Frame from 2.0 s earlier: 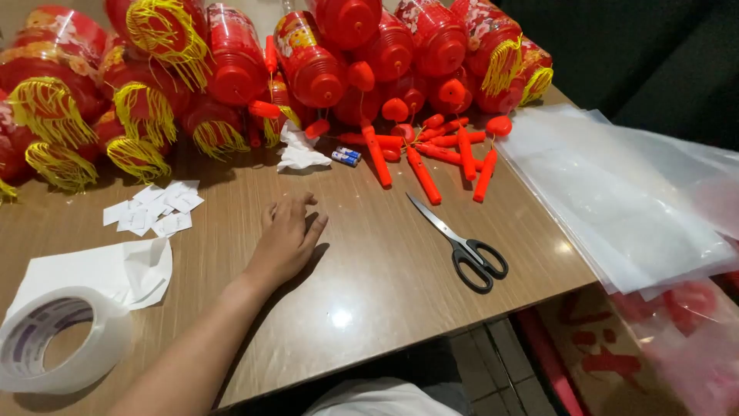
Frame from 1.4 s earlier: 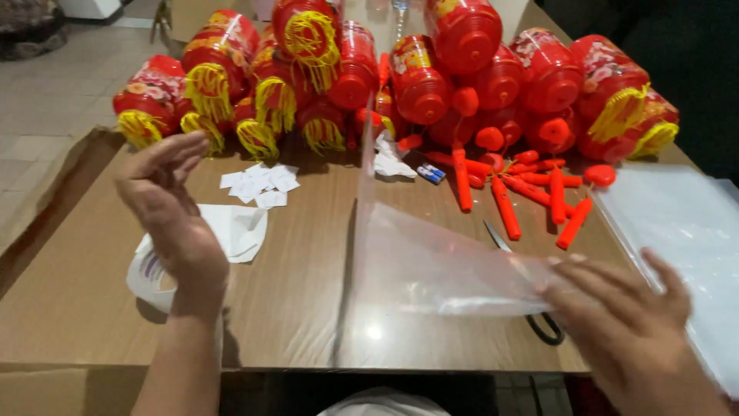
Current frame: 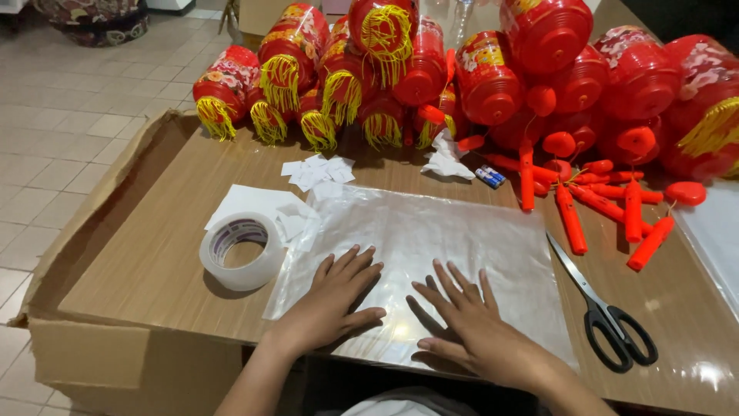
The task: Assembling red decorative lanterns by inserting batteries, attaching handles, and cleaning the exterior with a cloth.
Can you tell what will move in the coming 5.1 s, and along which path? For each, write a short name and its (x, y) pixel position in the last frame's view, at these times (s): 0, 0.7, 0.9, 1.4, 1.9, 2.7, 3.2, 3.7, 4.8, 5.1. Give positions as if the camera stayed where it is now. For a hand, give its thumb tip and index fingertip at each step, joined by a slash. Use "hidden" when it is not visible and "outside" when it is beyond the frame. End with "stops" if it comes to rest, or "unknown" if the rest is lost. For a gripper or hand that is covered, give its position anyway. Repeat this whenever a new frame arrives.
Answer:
red lantern with yellow tassel: (546, 30) (546, 30) (544, 13) (548, 15) outside (492, 84) (413, 189) (393, 210) (377, 178) (377, 178)
red tubular lantern handle: (527, 179) (527, 179) (527, 179) (534, 177) (549, 134) (497, 301) (489, 323) (450, 343) (475, 243) (466, 232)
small red handle cap: (527, 149) (527, 149) (527, 149) (533, 146) (567, 109) (499, 255) (484, 286) (469, 316) (451, 236) (436, 222)
left hand: (384, 312)/(382, 268) (371, 295)/(371, 279) (370, 293)/(371, 279) (368, 293)/(371, 278) (357, 288)/(363, 276) (351, 274)/(364, 271) (400, 242)/(387, 207) (424, 269)/(421, 208) (458, 251)/(455, 232) (444, 227)/(434, 223)
right hand: (421, 339)/(414, 279) (524, 51)/outside (532, 50)/outside (537, 55)/outside outside (509, 162)/(581, 69) (428, 263)/(439, 182) (441, 287)/(462, 224) (472, 250)/(464, 252) (455, 250)/(449, 223)

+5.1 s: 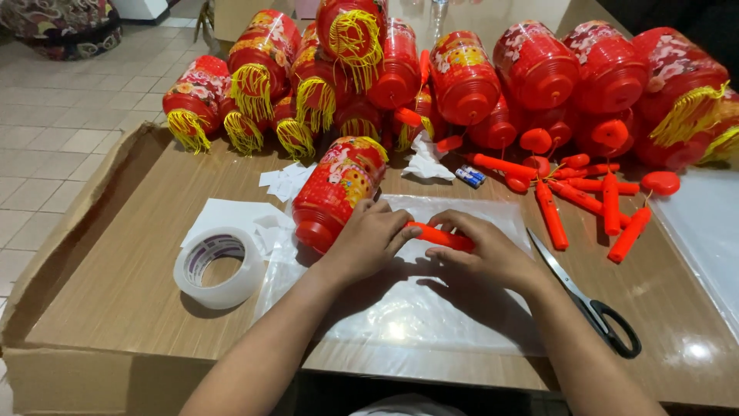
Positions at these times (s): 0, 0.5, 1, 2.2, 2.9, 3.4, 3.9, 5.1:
red tubular lantern handle: (443, 238) (443, 234) (441, 229) (434, 229) (438, 234) (438, 227) (446, 229) (425, 246)
small red handle cap: (413, 229) (410, 224) (409, 224) (405, 228) (411, 229) (407, 220) (418, 256) (412, 284)
left hand: (421, 234)/(412, 229) (414, 227)/(402, 222) (413, 220)/(396, 227) (412, 217)/(388, 239) (424, 237)/(414, 218) (405, 216)/(392, 222) (426, 265)/(415, 245) (425, 253)/(424, 238)
right hand: (434, 256)/(427, 229) (440, 250)/(439, 232) (441, 242)/(442, 220) (428, 241)/(429, 227) (437, 247)/(433, 227) (431, 240)/(428, 221) (444, 226)/(440, 212) (462, 183)/(474, 169)

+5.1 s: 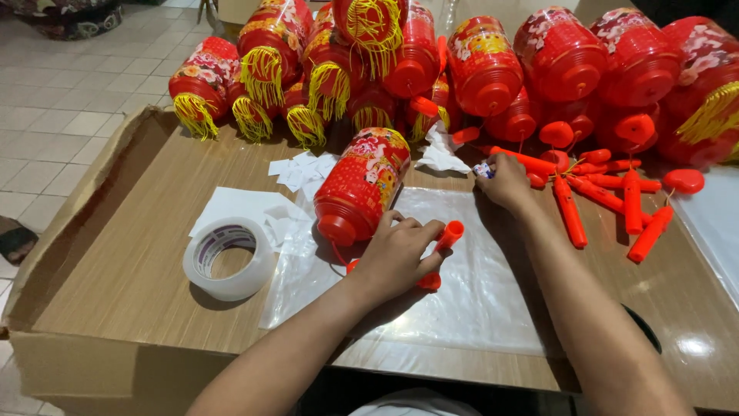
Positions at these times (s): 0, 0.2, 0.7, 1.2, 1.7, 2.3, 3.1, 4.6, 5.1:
red tubular lantern handle: (443, 245) (443, 246) (444, 246) (443, 244) (443, 243) (443, 243) (443, 243) (483, 208) (469, 212)
small red handle cap: (428, 281) (428, 281) (428, 281) (428, 281) (428, 281) (428, 281) (428, 281) (429, 221) (417, 202)
blue and white battery: (482, 171) (484, 175) (487, 173) (465, 207) hidden hidden hidden hidden hidden
blue and white battery: (488, 168) (491, 173) (497, 172) (486, 195) (479, 204) (472, 200) (450, 226) (471, 170) (448, 176)
left hand: (443, 251)/(442, 236) (441, 252)/(441, 237) (440, 254)/(440, 239) (437, 254)/(439, 236) (436, 254)/(438, 238) (436, 254)/(439, 235) (436, 255)/(438, 236) (440, 234)/(433, 209) (429, 216)/(422, 190)
right hand: (476, 177)/(489, 163) (481, 183)/(492, 170) (489, 180)/(484, 157) (467, 210)/(461, 188) (459, 219)/(452, 194) (482, 194)/(472, 173) (470, 219)/(459, 178) (485, 189)/(465, 176) (466, 202)/(447, 182)

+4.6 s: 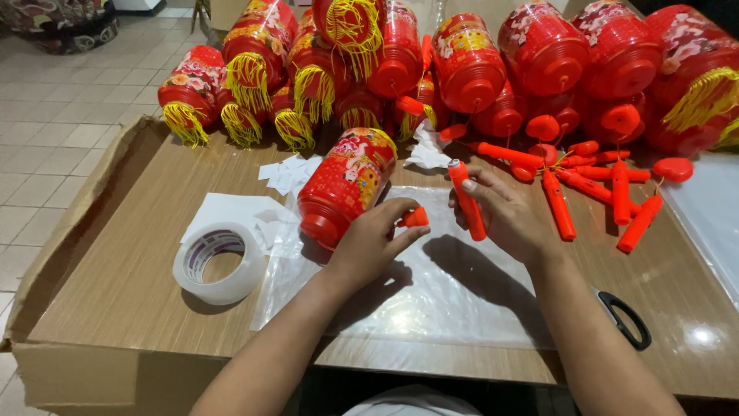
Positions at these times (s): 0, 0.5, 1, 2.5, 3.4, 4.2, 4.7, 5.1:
red tubular lantern handle: (468, 202) (454, 206) (450, 217) (443, 231) (442, 226) (433, 228) (440, 222) (435, 222)
small red handle cap: (415, 217) (402, 199) (398, 195) (415, 221) (401, 220) stops
blue and white battery: (455, 165) (432, 172) (430, 190) hidden hidden hidden hidden hidden
left hand: (425, 229)/(419, 205) (413, 212)/(406, 186) (410, 208)/(403, 180) (414, 228)/(418, 204) (409, 225)/(399, 225) (412, 234)/(408, 217) (409, 229)/(410, 211) (409, 229)/(412, 210)
right hand: (468, 183)/(450, 172) (450, 197)/(432, 178) (444, 204)/(427, 193) (441, 248)/(434, 226) (438, 238)/(431, 218) (441, 232)/(426, 226) (447, 236)/(441, 223) (446, 228)/(439, 220)

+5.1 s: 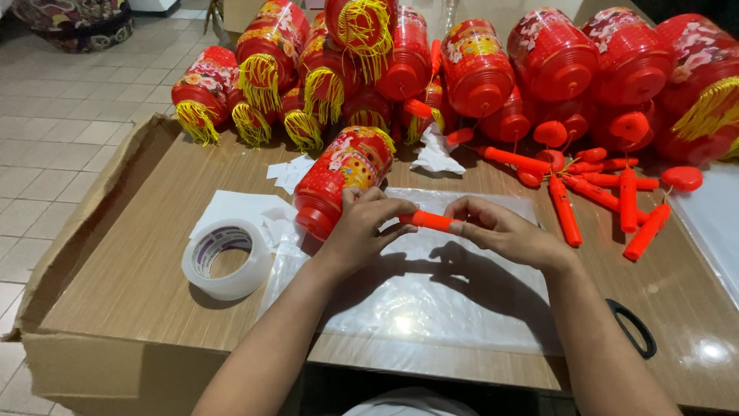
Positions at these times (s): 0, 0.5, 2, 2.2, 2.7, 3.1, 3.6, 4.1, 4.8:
red tubular lantern handle: (441, 223) (446, 221) (454, 220) (447, 218) (450, 224) (451, 234) (438, 235) stops
small red handle cap: (409, 216) (407, 212) (408, 212) (408, 213) (408, 217) (413, 222) (406, 224) (406, 228) (414, 230)
left hand: (415, 230)/(418, 211) (416, 225)/(413, 207) (414, 223)/(411, 207) (415, 227)/(414, 209) (416, 226)/(410, 211) (421, 235)/(416, 218) (418, 231)/(407, 227) (417, 239)/(408, 229) (426, 245)/(420, 228)
right hand: (452, 229)/(445, 222) (460, 209)/(452, 233) (449, 233)/(449, 213) (454, 218)/(452, 225) (444, 237)/(441, 221) (450, 227)/(443, 246) (439, 239)/(427, 244) (435, 243)/(428, 244) (443, 241)/(433, 251)

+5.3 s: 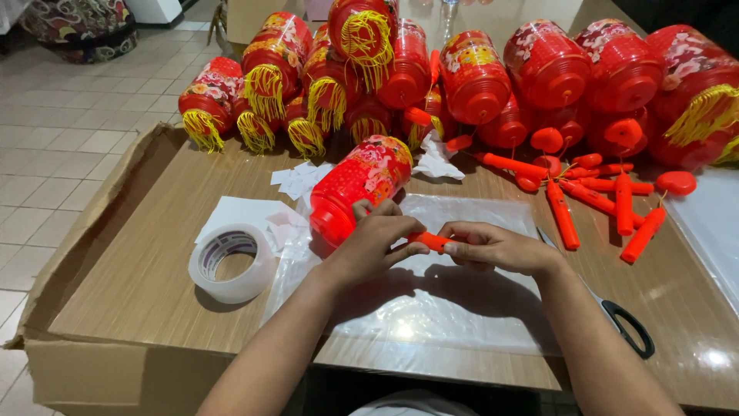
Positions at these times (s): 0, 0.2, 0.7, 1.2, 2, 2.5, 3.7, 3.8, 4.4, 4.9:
red lantern with yellow tassel: (360, 187) (360, 187) (360, 187) (394, 192) (442, 213) (442, 211) (388, 204) (389, 205) (398, 213) (399, 215)
red tubular lantern handle: (439, 243) (441, 244) (445, 237) (493, 206) (515, 231) (535, 204) (454, 202) (454, 202) (461, 200) (468, 203)
small red handle cap: (416, 236) (418, 237) (418, 229) (466, 179) (511, 218) (541, 181) (446, 162) (444, 160) (446, 161) (461, 164)
left hand: (429, 253)/(422, 237) (430, 253)/(424, 237) (421, 242)/(414, 206) (341, 166)/(350, 151) (401, 247)/(421, 188) (432, 266)/(422, 185) (348, 162)/(394, 174) (349, 163)/(394, 175) (353, 165)/(397, 181) (360, 164)/(403, 183)
right hand: (445, 247)/(439, 255) (448, 248)/(444, 257) (452, 239)/(444, 248) (475, 263)/(447, 253) (554, 218)/(493, 238) (563, 190)/(505, 222) (458, 193)/(439, 183) (458, 192)/(439, 182) (461, 188)/(440, 190) (481, 176)/(453, 198)

